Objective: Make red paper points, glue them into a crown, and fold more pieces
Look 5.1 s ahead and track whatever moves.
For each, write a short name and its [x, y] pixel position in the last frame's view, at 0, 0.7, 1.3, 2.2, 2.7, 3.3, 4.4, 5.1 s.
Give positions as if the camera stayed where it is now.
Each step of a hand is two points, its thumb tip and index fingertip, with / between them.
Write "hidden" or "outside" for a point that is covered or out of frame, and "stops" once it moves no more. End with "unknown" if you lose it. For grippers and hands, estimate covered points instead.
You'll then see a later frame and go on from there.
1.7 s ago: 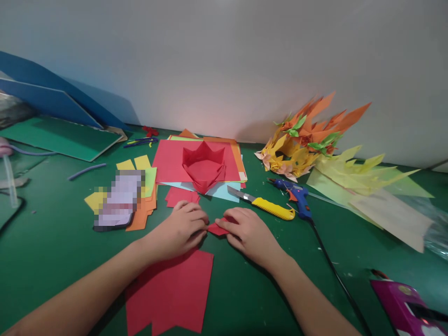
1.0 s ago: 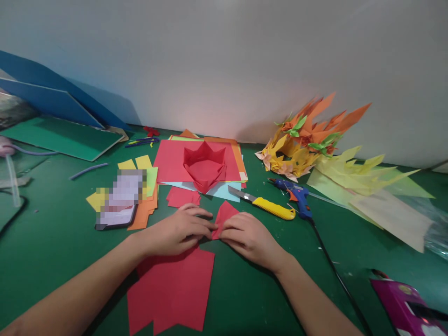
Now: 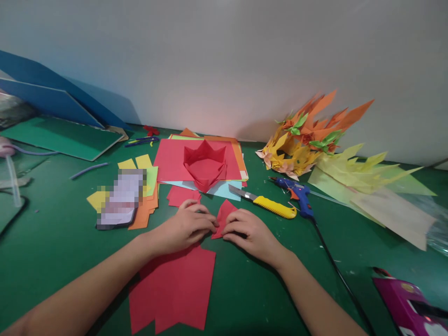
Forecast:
left hand: [210, 228]/[217, 236] [217, 232]/[215, 233] [217, 233]/[215, 232] [217, 230]/[215, 232] [216, 236]/[214, 237] [211, 234]/[219, 241] [210, 230]/[219, 241] [209, 225]/[210, 231]
right hand: [222, 234]/[220, 238] [220, 226]/[224, 229] [220, 225]/[225, 229] [221, 226]/[223, 229] [222, 225]/[224, 228] [221, 227]/[225, 230] [220, 227]/[224, 229] [221, 230]/[215, 231]

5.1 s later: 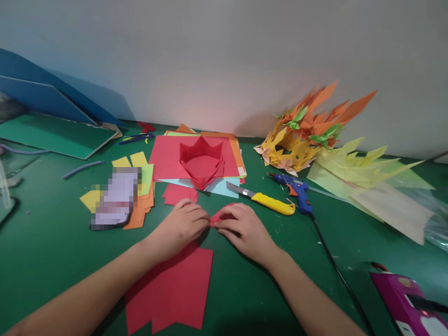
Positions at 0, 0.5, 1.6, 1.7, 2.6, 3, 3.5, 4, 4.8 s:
small folded red paper piece: [218, 218] [212, 221] [224, 239] [224, 239] [226, 242] [225, 238] [224, 235] [227, 234] [230, 233]
left hand: [206, 224]/[207, 230] [209, 225]/[205, 223] [220, 219]/[214, 220] [220, 219]/[214, 220] [220, 219]/[211, 223] [220, 227]/[212, 238] [221, 231]/[209, 243] [212, 244]/[219, 241] [194, 209]/[198, 195]
right hand: [218, 228]/[212, 230] [217, 225]/[214, 230] [218, 225]/[221, 226] [218, 223]/[221, 226] [217, 225]/[224, 222] [219, 221]/[226, 215] [220, 219]/[229, 213] [222, 213]/[231, 209] [224, 218]/[229, 214]

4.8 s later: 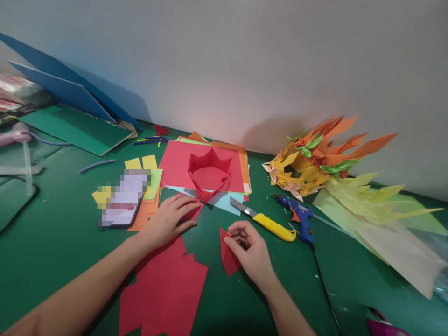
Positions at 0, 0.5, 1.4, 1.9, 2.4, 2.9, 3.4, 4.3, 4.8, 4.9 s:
small folded red paper piece: [230, 253] [231, 260] [231, 260] [205, 234] [219, 220] [212, 236] [214, 238] [211, 241] stops
left hand: [197, 220]/[203, 206] [195, 217]/[200, 210] [185, 225]/[179, 223] [201, 235]/[203, 220] [208, 232]/[206, 228] [208, 238]/[204, 245] [212, 252]/[212, 259] [214, 250]/[210, 237] [214, 249]/[206, 228] [214, 248]/[207, 228]
right hand: [225, 237]/[231, 232] [224, 242]/[230, 227] [225, 241]/[228, 224] [211, 234]/[194, 216] [218, 228]/[233, 207] [217, 235]/[217, 215] [219, 235]/[219, 214] [221, 226]/[215, 216] [219, 227]/[214, 230] [218, 228]/[213, 232]

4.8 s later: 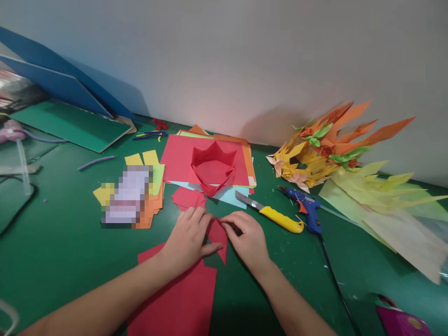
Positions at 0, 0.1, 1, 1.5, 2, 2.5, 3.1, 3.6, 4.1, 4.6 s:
left hand: [220, 243]/[211, 222] [220, 243]/[212, 223] [220, 245]/[214, 225] [220, 245]/[214, 224] [220, 244]/[213, 226] [224, 243]/[216, 233] [221, 241]/[215, 233] [221, 246]/[216, 233] [219, 238]/[211, 220] [205, 222]/[207, 217]
right hand: [225, 221]/[219, 225] [223, 222]/[219, 226] [222, 225]/[217, 228] [223, 227]/[217, 231] [224, 228]/[218, 232] [223, 229]/[217, 233] [223, 225]/[213, 222] [234, 227]/[227, 233] [223, 230]/[217, 230] [220, 232]/[213, 228]

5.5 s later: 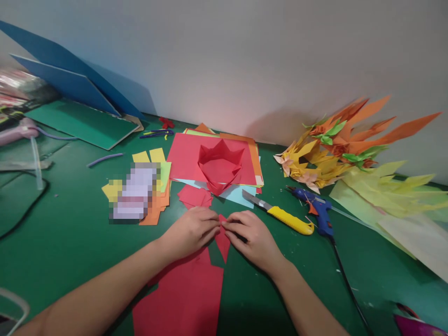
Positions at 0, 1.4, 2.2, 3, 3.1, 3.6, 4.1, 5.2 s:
small folded red paper piece: [223, 237] [222, 236] [222, 238] [222, 236] [222, 236] [225, 235] [232, 231] [230, 232]
right hand: [226, 229]/[220, 229] [226, 230]/[220, 231] [227, 230]/[218, 226] [227, 230]/[219, 227] [227, 230]/[219, 228] [235, 219]/[231, 215] [235, 219]/[235, 222] [230, 225]/[226, 227]

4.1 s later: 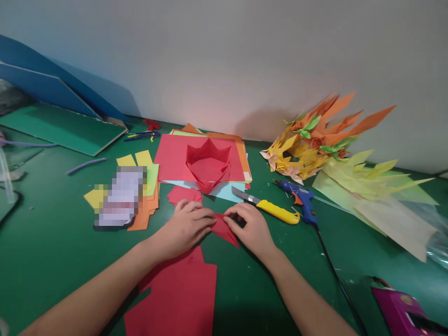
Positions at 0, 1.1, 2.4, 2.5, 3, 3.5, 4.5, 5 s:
small folded red paper piece: [223, 229] [222, 230] [221, 230] [222, 230] [221, 229] [223, 231] [219, 220] [219, 222]
left hand: [211, 225]/[216, 226] [208, 224]/[216, 225] [207, 221]/[213, 226] [207, 222]/[214, 227] [207, 221]/[214, 225] [205, 222]/[217, 224] [212, 223]/[211, 225] [213, 229]/[215, 236]
right hand: [226, 217]/[225, 220] [220, 224]/[218, 226] [220, 224]/[219, 229] [220, 223]/[219, 229] [221, 222]/[220, 231] [226, 219]/[234, 234] [216, 229]/[216, 226] [222, 226]/[218, 231]

